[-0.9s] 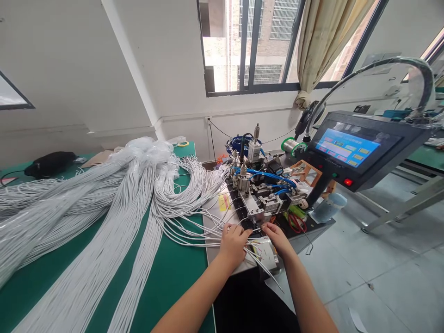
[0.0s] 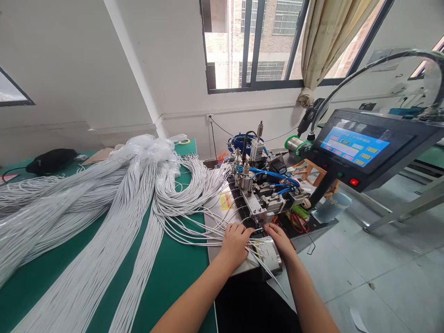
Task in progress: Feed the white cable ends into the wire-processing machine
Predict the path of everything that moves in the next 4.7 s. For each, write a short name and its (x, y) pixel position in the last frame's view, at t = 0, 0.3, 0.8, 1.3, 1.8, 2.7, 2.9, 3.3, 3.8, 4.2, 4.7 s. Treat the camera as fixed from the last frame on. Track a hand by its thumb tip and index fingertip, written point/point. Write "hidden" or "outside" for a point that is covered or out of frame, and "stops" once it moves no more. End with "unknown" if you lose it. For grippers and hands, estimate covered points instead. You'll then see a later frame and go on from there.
white cable: hidden hidden hidden hidden (256, 248) (260, 236) (260, 237) (262, 232) (258, 228) stops
right hand: (264, 226)/(266, 232) (264, 226)/(266, 232) (264, 225)/(267, 233) (274, 227)/(273, 233) (263, 253)/(265, 257) (269, 233)/(264, 230) (268, 236)/(262, 235) (269, 231)/(266, 233) (265, 225)/(266, 231) (264, 226)/(267, 233) (266, 226)/(269, 236)

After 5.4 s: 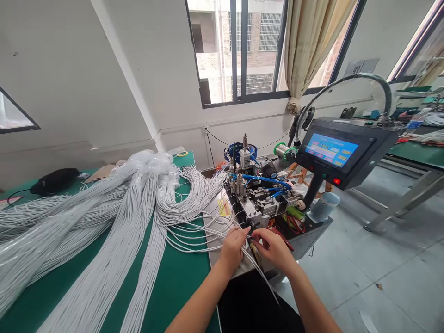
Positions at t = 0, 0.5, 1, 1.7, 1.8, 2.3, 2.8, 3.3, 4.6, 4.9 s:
white cable: (249, 238) (249, 239) (255, 230) (254, 236) stops
left hand: (243, 239)/(252, 228) (245, 239)/(250, 225) (243, 238)/(249, 226) (246, 242)/(252, 239) (246, 242)/(252, 238) unknown
right hand: (255, 241)/(252, 239) (253, 243)/(249, 237) (265, 230)/(264, 235) (262, 229)/(263, 234) stops

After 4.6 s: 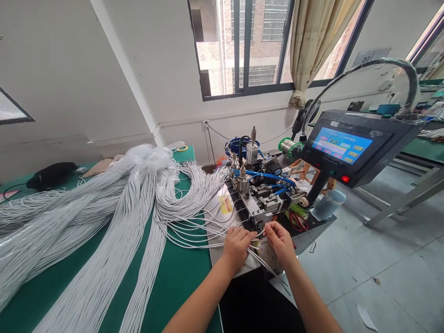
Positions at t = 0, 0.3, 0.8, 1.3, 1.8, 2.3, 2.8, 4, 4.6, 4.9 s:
right hand: (265, 226)/(265, 232) (264, 227)/(264, 234) (266, 225)/(264, 231) (269, 228)/(267, 234) (264, 227)/(265, 232) (262, 226)/(267, 233) (263, 226)/(267, 234) (264, 230)/(263, 234) (266, 234)/(269, 237) (263, 236)/(267, 239)

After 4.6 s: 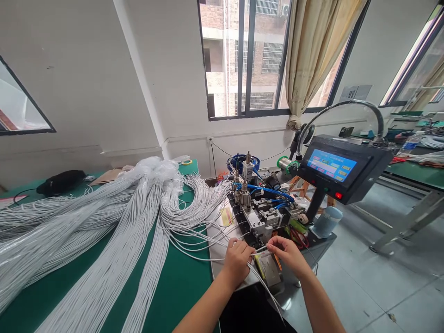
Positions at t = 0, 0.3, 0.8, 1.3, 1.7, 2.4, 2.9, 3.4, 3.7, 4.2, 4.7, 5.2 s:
left hand: (249, 253)/(254, 253) (250, 254)/(254, 253) (249, 254)/(256, 253) (250, 255)/(259, 248) (248, 256)/(258, 247) (247, 257)/(257, 245) (246, 257)/(257, 244) (247, 257)/(257, 244) (247, 257)/(257, 244) (247, 256)/(257, 244) (247, 255)/(256, 245) (245, 255)/(251, 241)

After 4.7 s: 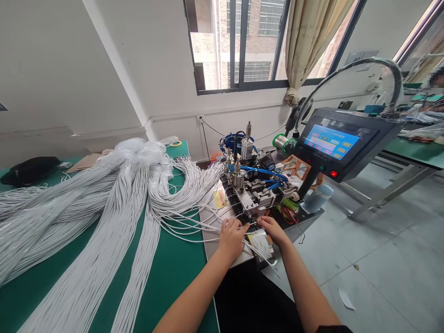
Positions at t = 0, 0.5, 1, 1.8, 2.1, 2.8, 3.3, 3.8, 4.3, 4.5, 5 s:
white cable: hidden (249, 231) (250, 233) (251, 224) (252, 223) (254, 224) (246, 221) hidden hidden hidden hidden
white cable: hidden hidden hidden hidden hidden hidden hidden (239, 237) (249, 223) (252, 227) (252, 227)
left hand: (241, 235)/(250, 225) (239, 235)/(245, 222) (244, 231)/(250, 226) (242, 231)/(249, 227) (241, 232)/(251, 224) (241, 232)/(252, 225) (235, 231)/(245, 224) (234, 234)/(242, 215) (242, 227)/(245, 225) (247, 230)/(248, 231) (247, 230)/(247, 232)
right hand: (257, 220)/(261, 227) (257, 228)/(256, 229) (257, 229)/(257, 234) (256, 217)/(256, 223) (259, 220)/(260, 224) (258, 220)/(260, 226) (268, 220)/(271, 228) (244, 236)/(238, 235) (256, 224)/(251, 223) (258, 222)/(254, 220) (260, 219)/(255, 220)

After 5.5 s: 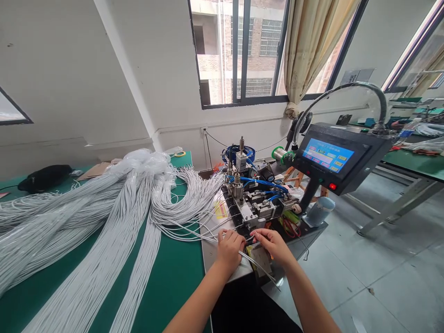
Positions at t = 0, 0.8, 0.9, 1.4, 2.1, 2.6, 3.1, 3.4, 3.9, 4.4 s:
bunch of white cables: (208, 237) (209, 238) (209, 238) (208, 239) (204, 246) (209, 247) stops
white cable: hidden hidden hidden hidden (249, 254) (260, 247) (260, 242) (259, 243) (258, 241) (256, 240)
left hand: (243, 241)/(244, 243) (238, 245)/(249, 237) (239, 245)/(249, 236) (239, 245)/(247, 239) (231, 241)/(237, 232) (251, 252)/(255, 244) (251, 252)/(252, 250) (251, 252)/(252, 249) (250, 249)/(251, 246) (247, 246)/(246, 247)
right hand: (255, 233)/(250, 235) (257, 231)/(259, 237) (257, 232)/(259, 238) (257, 233)/(260, 239) (258, 269)/(258, 271) (264, 248)/(268, 253) (274, 233)/(268, 232) (272, 232)/(266, 230) (270, 231)/(264, 231) (267, 231)/(261, 231)

